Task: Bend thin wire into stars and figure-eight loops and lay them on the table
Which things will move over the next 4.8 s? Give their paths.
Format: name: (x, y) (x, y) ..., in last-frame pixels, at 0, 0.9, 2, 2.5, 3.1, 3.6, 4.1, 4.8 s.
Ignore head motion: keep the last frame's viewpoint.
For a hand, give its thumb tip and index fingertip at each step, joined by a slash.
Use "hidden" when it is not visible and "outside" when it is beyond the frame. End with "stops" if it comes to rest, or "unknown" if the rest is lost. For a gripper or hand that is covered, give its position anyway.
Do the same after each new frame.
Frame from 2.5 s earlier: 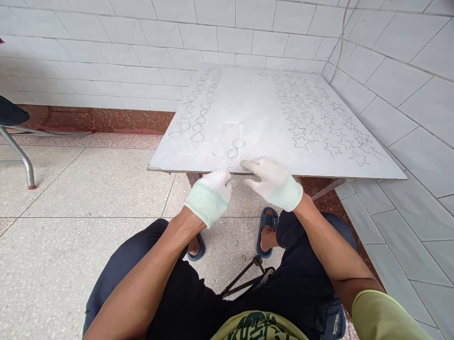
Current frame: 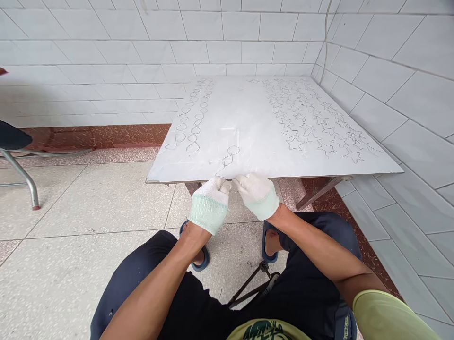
left hand: (226, 183)/(224, 195) (219, 171)/(225, 184) (227, 171)/(231, 181) (225, 178)/(226, 183) (225, 179)/(225, 185) (229, 178)/(223, 189) (226, 181)/(222, 187) (226, 183)/(223, 190)
right hand: (236, 181)/(238, 185) (239, 177)/(234, 179) (236, 184)/(234, 184) (235, 182)/(240, 184) (236, 185)/(236, 182) (236, 184)/(231, 187) (231, 186)/(223, 192) (237, 185)/(239, 194)

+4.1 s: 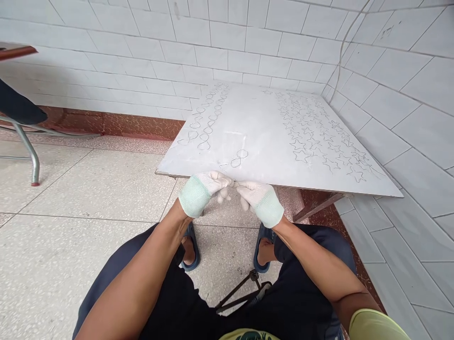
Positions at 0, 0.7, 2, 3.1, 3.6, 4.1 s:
thin metal wire piece: (230, 177) (230, 178) (229, 175) (250, 185) (247, 189) (248, 183)
left hand: (235, 181)/(229, 186) (232, 183)/(229, 190) (234, 177)/(233, 184) (251, 200)/(250, 201) (255, 201)/(242, 210) (243, 198)/(241, 195)
right hand: (237, 186)/(228, 191) (243, 187)/(243, 195) (237, 188)/(231, 194) (251, 178)/(251, 184) (248, 186)/(247, 190) (251, 173)/(250, 177)

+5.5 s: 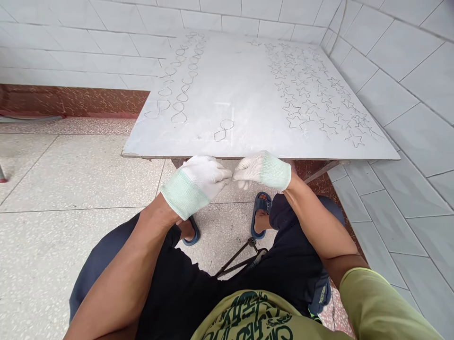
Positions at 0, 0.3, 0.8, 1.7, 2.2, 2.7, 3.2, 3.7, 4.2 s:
thin metal wire piece: (233, 176) (231, 174) (232, 170) (223, 171) (217, 169) (217, 177) (219, 180) (223, 184) (220, 161)
left hand: (227, 178)/(229, 183) (231, 175)/(223, 183) (230, 174)/(227, 183) (215, 171)/(215, 184) (211, 170)/(218, 181) (217, 182)/(213, 182) (221, 185)/(218, 184) (228, 189)/(221, 190) (208, 171)/(208, 175)
right hand: (228, 180)/(237, 185) (226, 174)/(237, 178) (231, 168)/(240, 171) (225, 164)/(231, 173) (220, 165)/(227, 178) (220, 170)/(230, 182) (219, 172)/(228, 182) (222, 179)/(232, 187) (233, 168)/(229, 175)

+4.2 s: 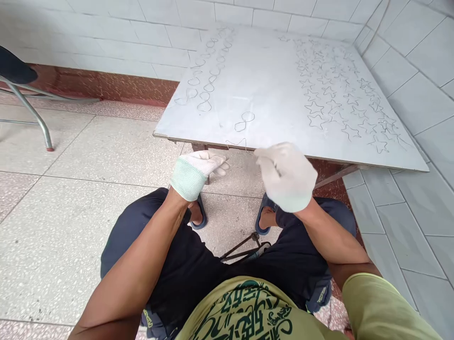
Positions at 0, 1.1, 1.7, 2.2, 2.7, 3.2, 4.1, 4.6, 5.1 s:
thin metal wire piece: (239, 147) (232, 156) (226, 157) (226, 159) (227, 161) (230, 162) (222, 153) (224, 161) (223, 164)
left hand: (227, 157)/(225, 161) (226, 164)/(222, 173) (224, 158)/(223, 162) (225, 160)/(222, 166) unknown
right hand: (251, 155)/(245, 163) (233, 166)/(237, 175) (236, 170)/(237, 174) (236, 170)/(240, 175) (234, 168)/(238, 174) (234, 166)/(240, 174) (230, 168)/(226, 164) (232, 168)/(224, 170) (231, 169)/(223, 170)

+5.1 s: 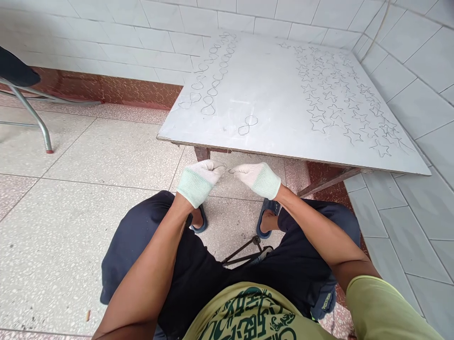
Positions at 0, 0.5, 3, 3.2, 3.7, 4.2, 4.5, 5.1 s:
thin metal wire piece: (226, 167) (220, 155) (237, 177) (237, 182) (238, 184) (237, 178) (237, 177) (233, 175)
left hand: (225, 168)/(224, 172) (218, 162)/(220, 171) (231, 185)/(233, 190) (230, 186)/(231, 191) (235, 189)/(234, 189) (226, 180)/(224, 190) (227, 178)/(229, 188) unknown
right hand: (235, 172)/(226, 174) (235, 171)/(235, 168) (237, 179)/(244, 187) (236, 188)/(244, 192) (238, 184)/(244, 192) (239, 182)/(245, 184) (236, 178)/(243, 180) (231, 177)/(236, 184)

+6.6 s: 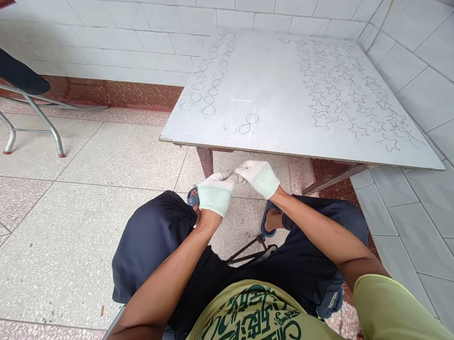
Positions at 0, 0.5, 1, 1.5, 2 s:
left hand: (235, 174)/(235, 175) (234, 174)/(234, 174) (237, 174)/(240, 180) (231, 170)/(229, 167) unknown

